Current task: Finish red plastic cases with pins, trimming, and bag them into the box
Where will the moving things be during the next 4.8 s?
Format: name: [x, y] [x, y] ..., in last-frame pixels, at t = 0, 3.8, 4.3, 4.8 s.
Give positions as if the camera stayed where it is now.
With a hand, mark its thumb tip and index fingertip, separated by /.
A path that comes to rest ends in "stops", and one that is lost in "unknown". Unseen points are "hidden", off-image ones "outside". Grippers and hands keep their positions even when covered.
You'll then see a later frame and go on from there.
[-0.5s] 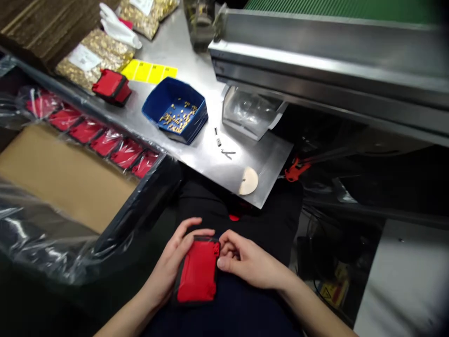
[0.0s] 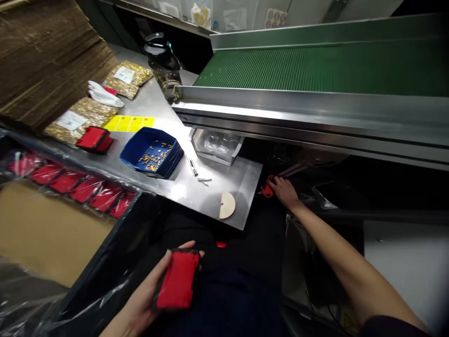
red and black plastic case: [178, 280] [213, 207] stops
left hand: [175, 249]/[191, 244] [163, 147]/[159, 148] [221, 151]/[219, 150] [225, 144]/[222, 143]

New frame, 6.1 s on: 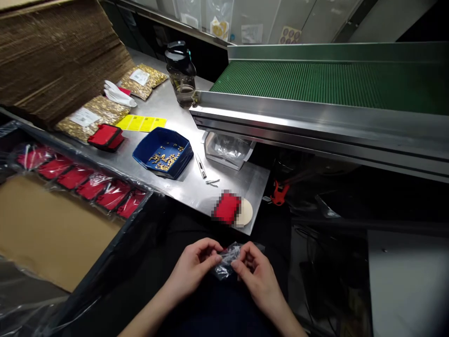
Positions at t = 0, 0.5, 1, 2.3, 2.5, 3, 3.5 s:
red and black plastic case: [227, 208] [227, 208] [227, 208] [223, 261] [227, 252] [219, 254] [211, 256]
small clear plastic bag: [230, 259] [228, 257] [214, 248] [216, 234] [224, 230] [213, 250] [213, 250]
left hand: [224, 257]/[222, 255] [216, 261]/[219, 262] [197, 240]/[202, 240] [208, 248]/[198, 265] [205, 247]/[202, 258] [223, 278]/[224, 286] [197, 247]/[200, 251]
right hand: [232, 259]/[239, 264] [241, 265]/[238, 259] [238, 256]/[233, 247] [227, 274]/[224, 280] [233, 258]/[228, 250] [225, 256]/[228, 266] [218, 269]/[220, 273]

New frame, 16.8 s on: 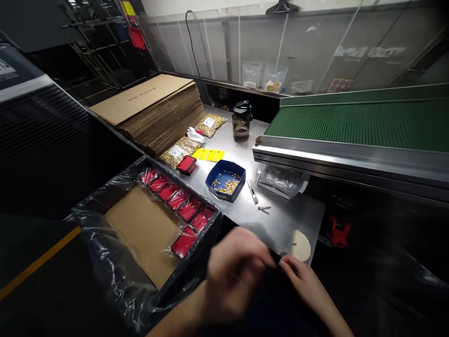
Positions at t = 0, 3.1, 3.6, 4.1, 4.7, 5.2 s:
red and black plastic case: [187, 165] [187, 165] [190, 156] [315, 316] outside outside
right hand: [282, 261]/[283, 271] [313, 259]/[307, 256] unknown

